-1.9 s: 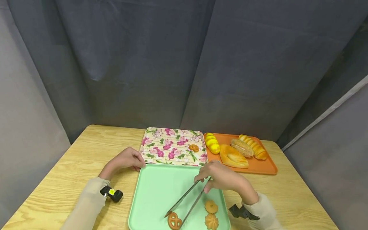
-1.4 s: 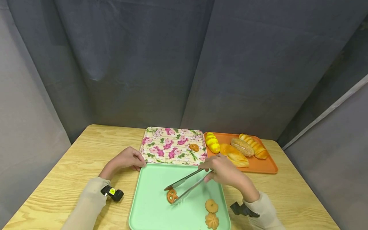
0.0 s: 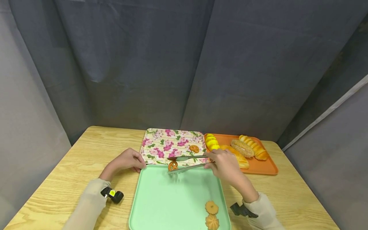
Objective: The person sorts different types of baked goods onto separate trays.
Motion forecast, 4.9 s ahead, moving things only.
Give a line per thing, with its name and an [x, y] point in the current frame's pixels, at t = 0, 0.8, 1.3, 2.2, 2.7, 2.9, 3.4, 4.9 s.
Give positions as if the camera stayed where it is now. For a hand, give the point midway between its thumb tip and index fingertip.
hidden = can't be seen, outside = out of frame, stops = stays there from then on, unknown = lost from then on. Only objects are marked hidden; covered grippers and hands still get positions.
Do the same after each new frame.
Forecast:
metal tongs: [190, 163] [199, 154] [200, 152] [208, 135] [210, 162] [214, 171] [224, 187] [205, 177]
pretzel-shaped cookie: [173, 166] [184, 154] [182, 158] stops
round ring cookie: [212, 208] [212, 208] [212, 208] [212, 208] [212, 208] [212, 208] [212, 208] [191, 187]
right hand: [208, 160] [215, 154] [214, 153] [222, 144] [225, 158] [231, 164] [239, 176] [223, 169]

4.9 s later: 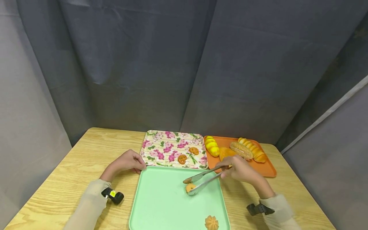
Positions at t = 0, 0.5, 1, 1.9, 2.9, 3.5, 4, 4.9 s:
metal tongs: [205, 178] [199, 165] [195, 151] [197, 143] [202, 144] [214, 167] [221, 193] [214, 197]
round ring cookie: [190, 188] [181, 170] [177, 150] [183, 142] [183, 149] stops
flower-shaped swirl cookie: [212, 223] [212, 223] [212, 223] [212, 223] [212, 223] [212, 223] [212, 223] [203, 214]
right hand: [222, 171] [217, 162] [213, 151] [212, 144] [215, 145] [228, 166] [235, 183] [227, 186]

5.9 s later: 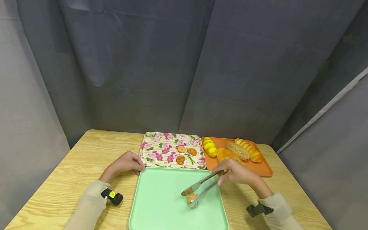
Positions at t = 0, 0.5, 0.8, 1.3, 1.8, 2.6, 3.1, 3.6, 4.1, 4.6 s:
metal tongs: [204, 185] [198, 172] [192, 159] [184, 144] [181, 144] [180, 144] [180, 144] [181, 144] [186, 145] [207, 156]
flower-shaped swirl cookie: [192, 199] [183, 180] [176, 164] [170, 146] [169, 146] [167, 146] [167, 149] stops
right hand: [219, 177] [214, 165] [208, 155] [200, 143] [195, 143] [192, 143] [191, 143] [193, 143] [200, 145] [221, 154]

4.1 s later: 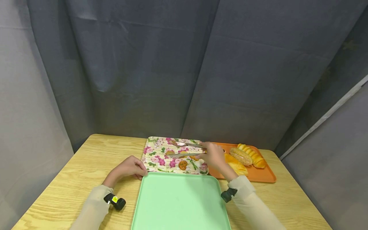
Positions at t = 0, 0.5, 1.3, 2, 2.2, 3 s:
metal tongs: [189, 149] [210, 160] [244, 181] [245, 187] stops
right hand: [202, 149] [224, 159] [255, 178] [259, 184] [258, 185] [257, 188]

